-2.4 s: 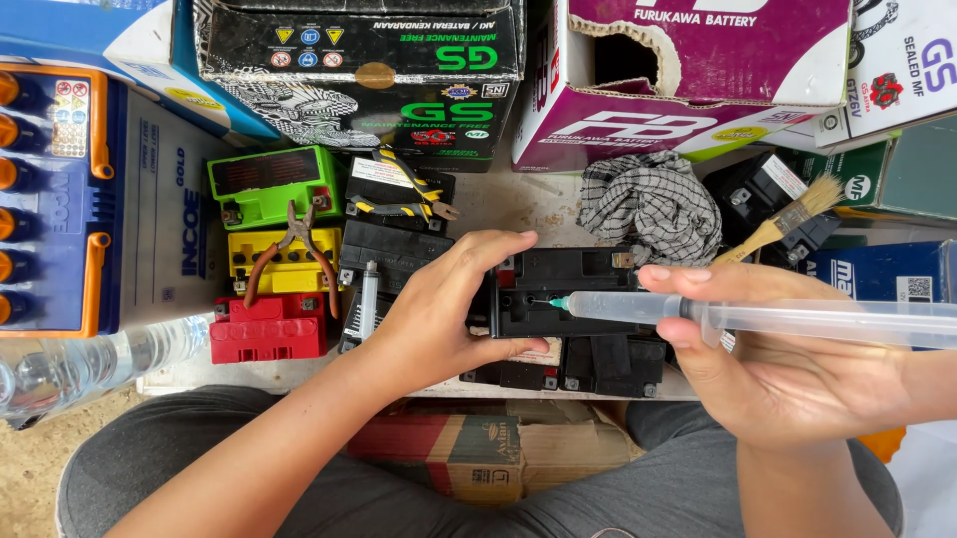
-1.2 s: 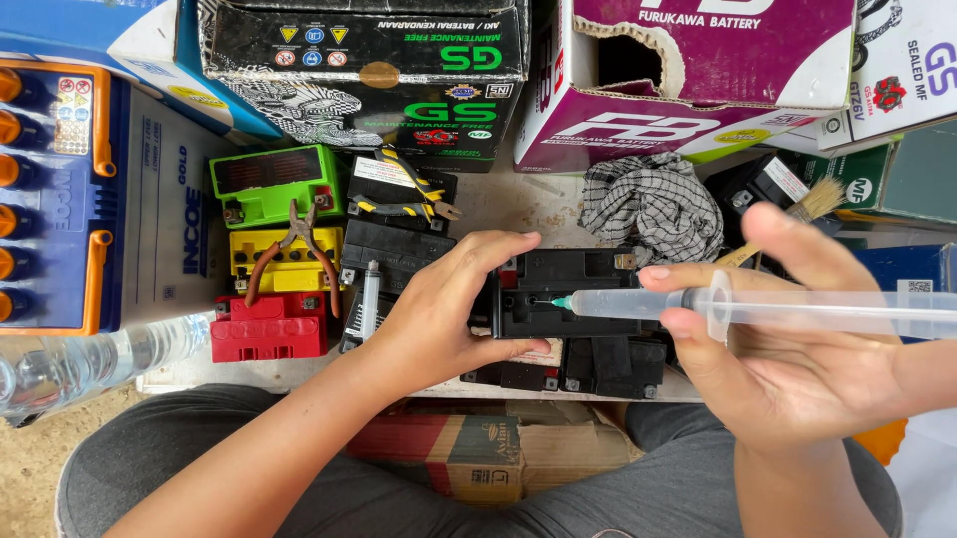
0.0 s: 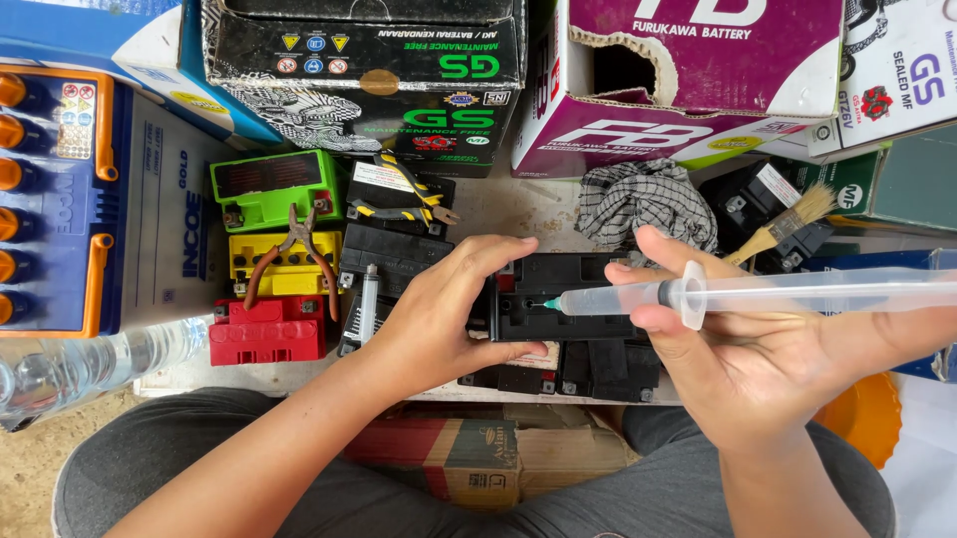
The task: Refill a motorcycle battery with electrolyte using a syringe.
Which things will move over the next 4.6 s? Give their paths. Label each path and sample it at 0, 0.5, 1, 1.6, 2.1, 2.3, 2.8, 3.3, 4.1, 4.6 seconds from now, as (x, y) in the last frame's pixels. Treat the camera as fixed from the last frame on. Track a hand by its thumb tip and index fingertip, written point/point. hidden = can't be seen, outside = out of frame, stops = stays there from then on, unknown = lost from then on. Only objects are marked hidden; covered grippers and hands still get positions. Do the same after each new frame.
large clear syringe with green needle hub: (694, 296) (699, 289) (685, 310) (683, 295) (683, 315) (700, 313) (692, 307) (690, 322) (687, 327) (698, 317)
left hand: (541, 351)/(530, 246) (540, 353)/(530, 247) (566, 323)/(575, 294) (569, 319)/(588, 286) (568, 326)/(591, 287) (565, 362)/(549, 234) (560, 360)/(541, 235) stops
right hand: (670, 289)/(920, 305) (680, 281)/(935, 247) (645, 305)/(939, 263) (655, 290)/outside (643, 312)/(687, 244) (658, 308)/(700, 264) (658, 307)/(671, 277) (676, 306)/(639, 302) (681, 292)/(675, 234) (670, 309)/(836, 278)

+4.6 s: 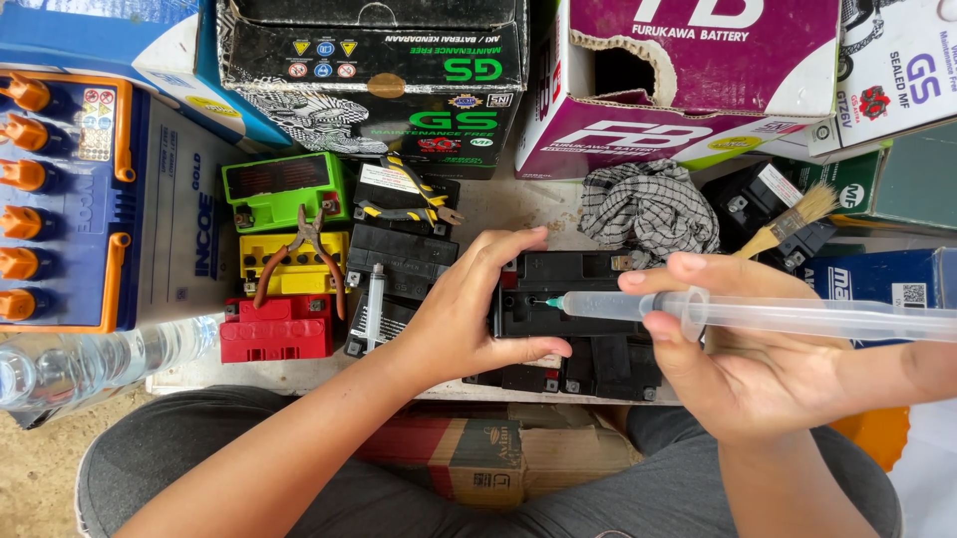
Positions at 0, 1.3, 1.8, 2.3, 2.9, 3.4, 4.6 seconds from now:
large clear syringe with green needle hub: (695, 311) (712, 292) (715, 294) (720, 304) (723, 314) (719, 314) (730, 319)
right hand: (668, 304)/(827, 271) (678, 280)/(933, 311) (679, 292)/(825, 235) (658, 336)/(603, 335) (643, 331)/(605, 308) (654, 337)/(628, 295) (687, 308)/(634, 323)

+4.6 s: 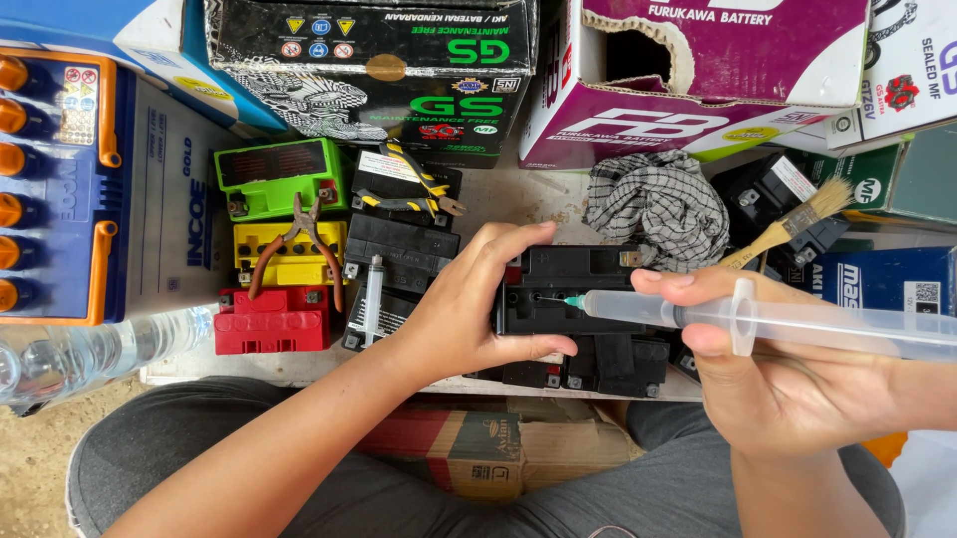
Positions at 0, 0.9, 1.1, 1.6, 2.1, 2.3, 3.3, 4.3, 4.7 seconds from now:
large clear syringe with green needle hub: (740, 317) (765, 321) (771, 324) (775, 327) (760, 323) (752, 326) (748, 328) (751, 328) (755, 319)
right hand: (696, 306)/(640, 319) (733, 316)/(705, 298) (735, 319)/(707, 295) (722, 346)/(696, 283) (711, 343)/(686, 290) (699, 356)/(667, 300) (695, 343)/(652, 325) (697, 360)/(665, 308) (715, 312)/(728, 292)

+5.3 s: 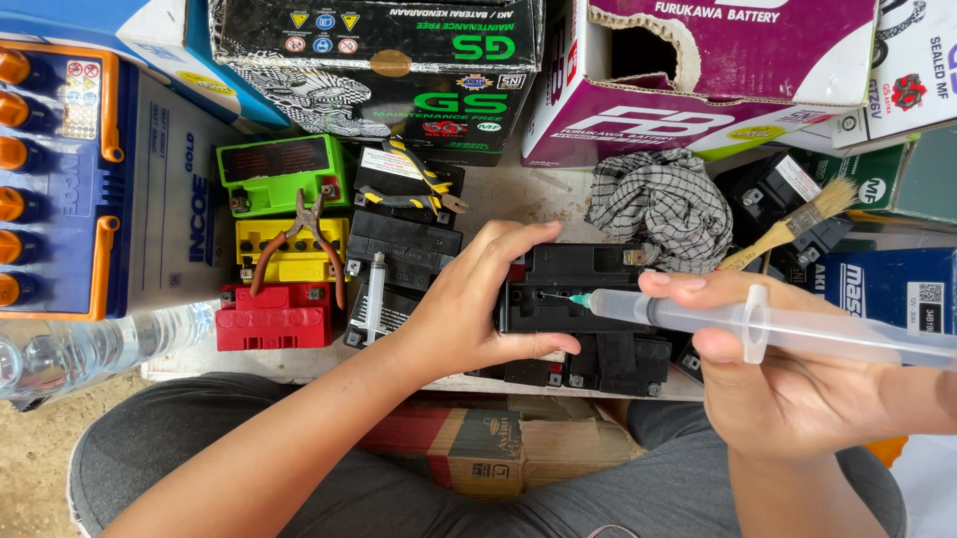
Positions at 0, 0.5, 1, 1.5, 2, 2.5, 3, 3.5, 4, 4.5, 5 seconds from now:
large clear syringe with green needle hub: (751, 323) (736, 330) (734, 331) (740, 331) (735, 332) (735, 335) (755, 338) (754, 343) (745, 345) stops
right hand: (724, 319)/outside (707, 325)/(923, 357) (703, 332)/(916, 354) (712, 331)/(911, 364) (707, 340)/(907, 357) (711, 342)/(896, 371) (735, 350)/(951, 380) (738, 355)/(944, 396) (722, 339)/(929, 381) (719, 345)/(916, 384) (717, 355)/(915, 380)

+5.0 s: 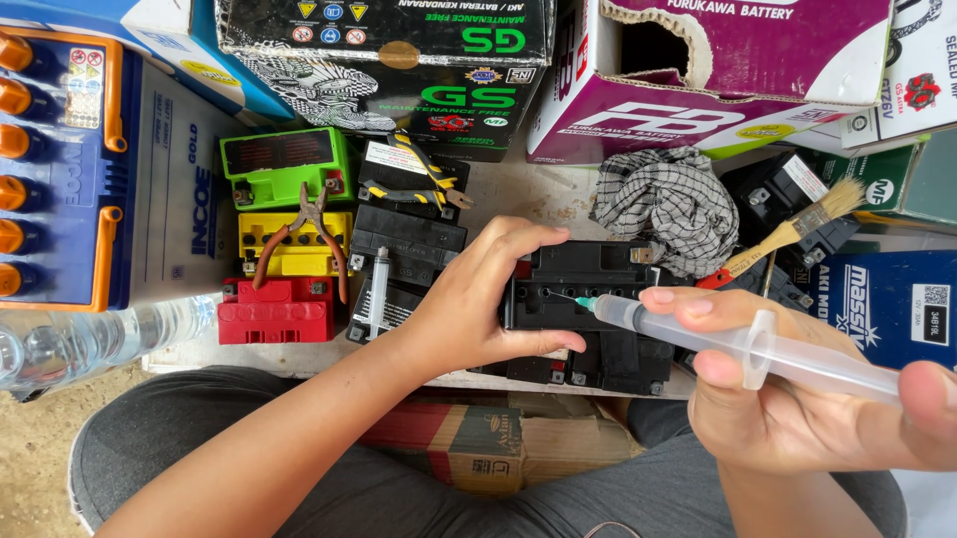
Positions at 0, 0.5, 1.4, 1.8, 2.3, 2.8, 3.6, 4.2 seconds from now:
large clear syringe with green needle hub: (751, 347) (751, 347) (744, 348) (747, 346) (743, 348) (741, 348) (735, 338) (728, 340)
right hand: (728, 356)/(936, 385) (731, 352)/(901, 366) (749, 278)/(701, 332) (777, 259)/(705, 344) (831, 295)/(696, 387) (850, 338)/(682, 386) (719, 348)/(879, 362) (812, 346)/(681, 316)

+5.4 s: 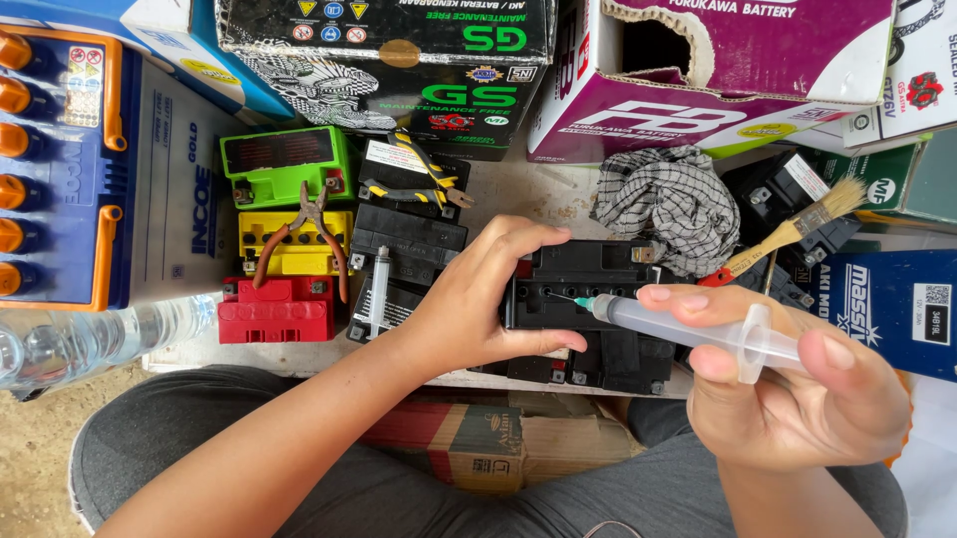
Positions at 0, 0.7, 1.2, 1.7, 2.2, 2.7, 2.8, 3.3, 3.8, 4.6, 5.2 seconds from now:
large clear syringe with green needle hub: (725, 336) (718, 328) (712, 289) (697, 261) (670, 262) (677, 264) (688, 261) (720, 276) (695, 285) (692, 291) (678, 303)
right hand: (722, 355)/(819, 350) (710, 342)/(818, 330) (753, 310)/(842, 215) (791, 263)/(735, 227) (762, 267)/(683, 241) (789, 275)/(699, 243) (800, 274)/(712, 237) (833, 308)/(762, 247) (803, 302)/(721, 263) (812, 320)/(711, 279) (798, 327)/(690, 287)

